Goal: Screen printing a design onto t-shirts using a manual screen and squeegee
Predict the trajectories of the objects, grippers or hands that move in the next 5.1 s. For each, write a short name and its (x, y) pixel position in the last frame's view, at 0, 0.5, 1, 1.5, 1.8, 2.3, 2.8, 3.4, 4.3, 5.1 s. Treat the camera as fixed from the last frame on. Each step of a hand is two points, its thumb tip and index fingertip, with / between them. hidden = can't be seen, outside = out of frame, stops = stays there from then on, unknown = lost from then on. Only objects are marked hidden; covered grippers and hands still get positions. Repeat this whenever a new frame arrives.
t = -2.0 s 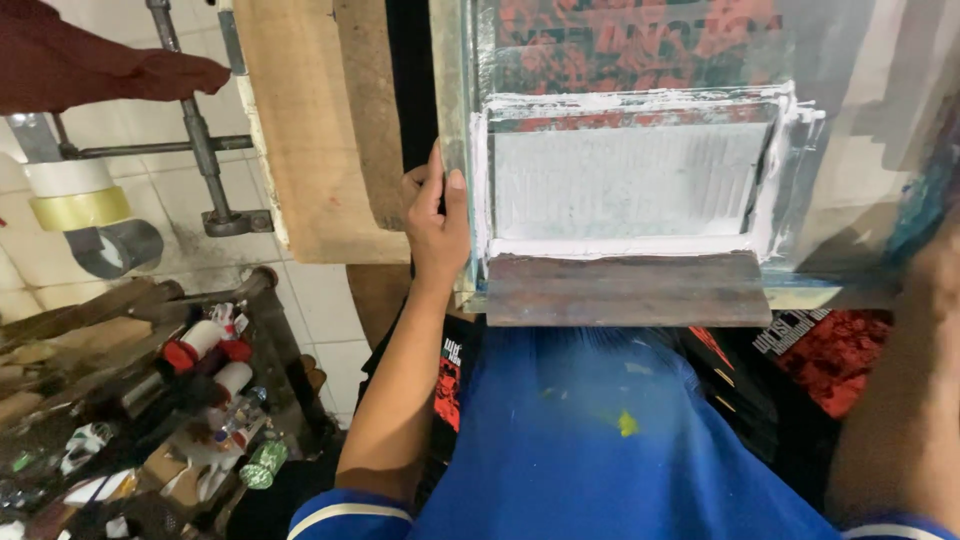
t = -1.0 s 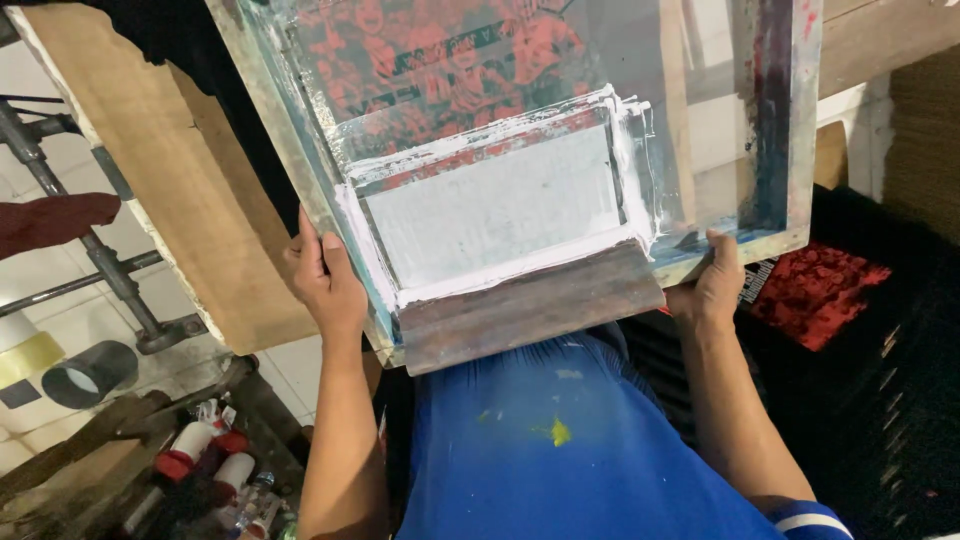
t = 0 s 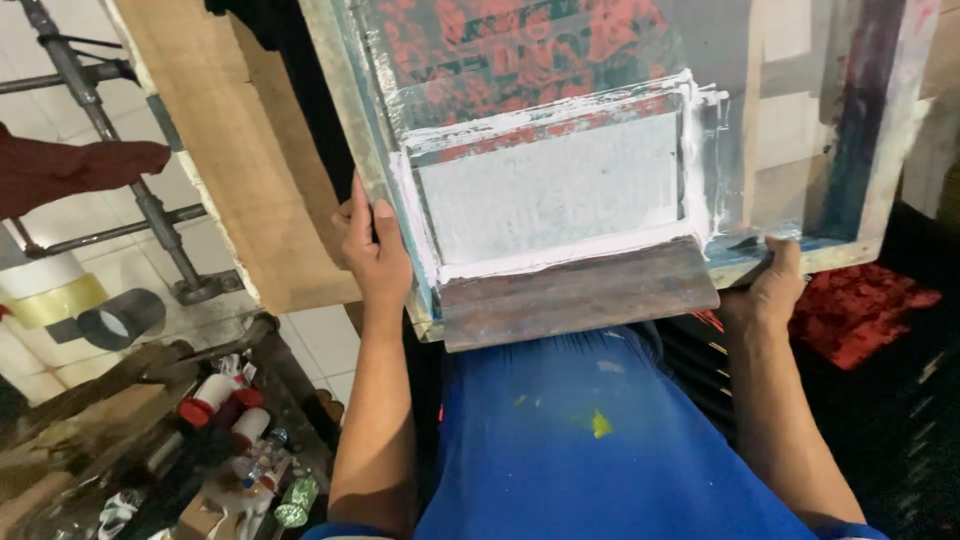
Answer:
screen printing frame with white ink: (630, 105) (617, 122) (614, 120) (615, 125) (617, 124) (616, 121) (618, 118) (613, 112) (613, 100) (616, 110)

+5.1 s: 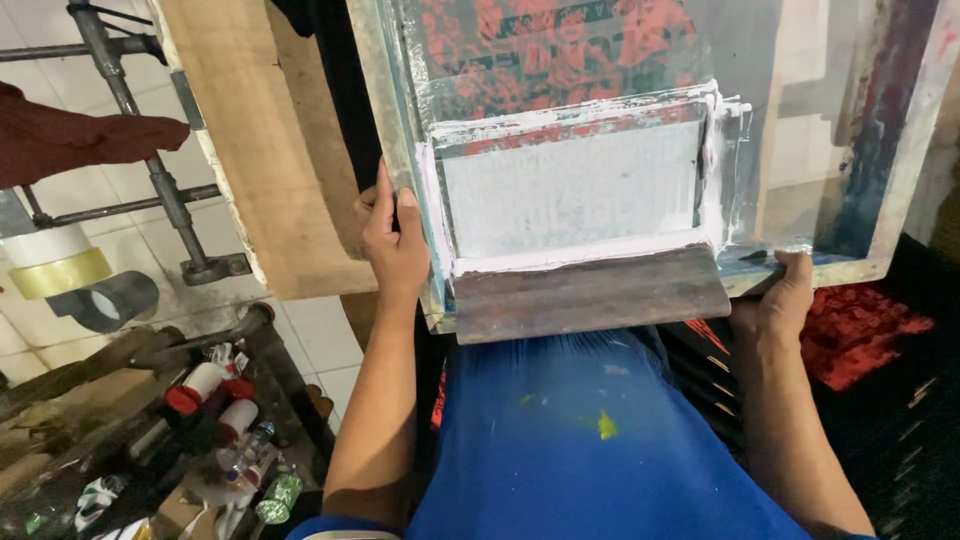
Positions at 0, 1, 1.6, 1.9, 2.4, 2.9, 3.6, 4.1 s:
screen printing frame with white ink: (645, 112) (647, 127) (633, 132) (627, 134) (605, 135) (609, 123) (605, 116) (613, 122)
wooden squeegee: (590, 294) (590, 294) (593, 284) (596, 228) (602, 234) (593, 141) (593, 133) (602, 241)
right hand: (776, 251)/(775, 243) (801, 247)/(785, 231) (578, 313)/(568, 288) (581, 253)/(575, 223) (574, 256)/(576, 241) (575, 161)/(567, 142) (580, 147)/(566, 147) (582, 247)/(571, 244)

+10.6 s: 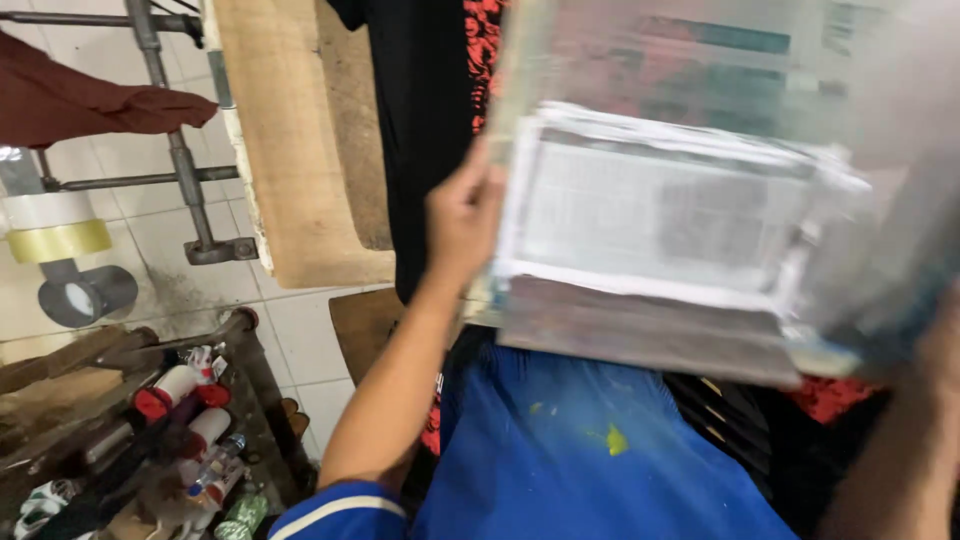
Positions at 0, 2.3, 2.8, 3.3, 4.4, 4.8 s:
screen printing frame with white ink: (742, 158) (660, 132) (672, 135) (659, 131) (663, 137) (667, 139)
wooden squeegee: (648, 328) (609, 297) stops
left hand: (497, 172)/(487, 138) (435, 193)/(417, 161) stops

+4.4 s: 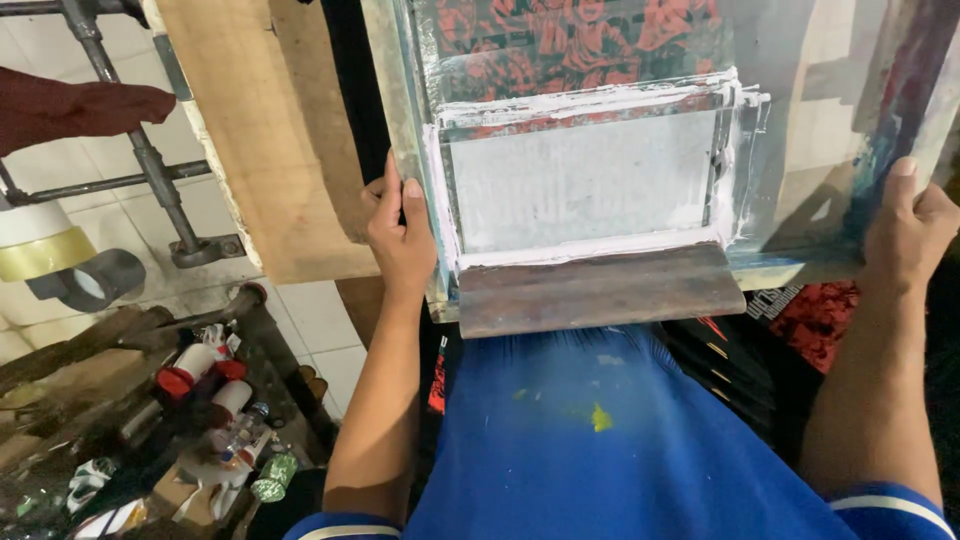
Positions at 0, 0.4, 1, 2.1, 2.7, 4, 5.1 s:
screen printing frame with white ink: (660, 105) (664, 107) (644, 111) (637, 114) (629, 104) (632, 113) (642, 125)
wooden squeegee: (598, 291) (598, 291) (595, 284) (603, 154) (607, 153) (606, 175) (605, 250)
right hand: (910, 159)/(898, 212) (912, 159)/(884, 172) (585, 320)/(587, 287) (589, 173)/(586, 151) (596, 170)/(578, 155) (589, 173)/(579, 177) (597, 255)/(571, 246)

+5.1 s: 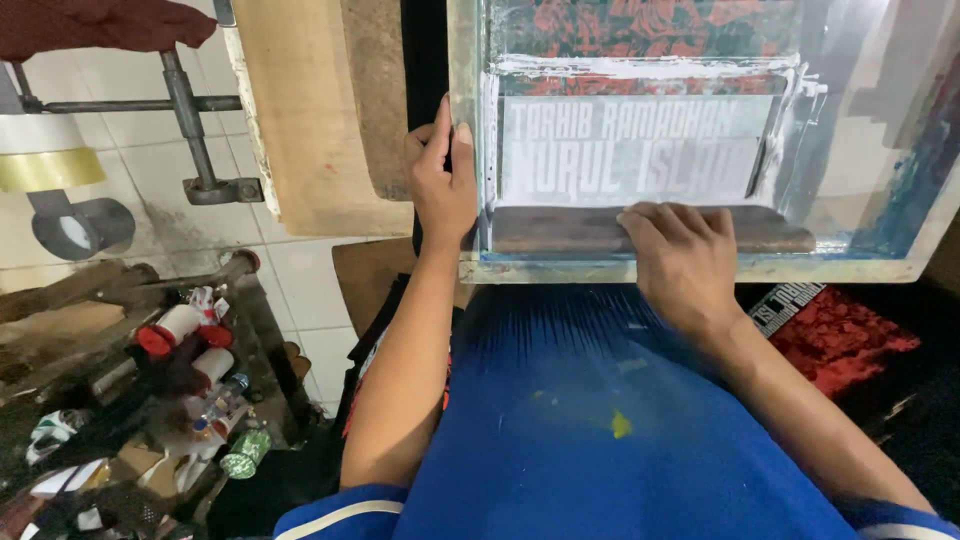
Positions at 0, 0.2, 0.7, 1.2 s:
screen printing frame with white ink: (713, 102) (719, 100) (726, 86) (705, 97)
wooden squeegee: (651, 229) (639, 252) (631, 266) (631, 266)
right hand: (650, 229)/(623, 218) (634, 260)/(618, 246) (945, 172)/(925, 192) (705, 159)/(854, 40)

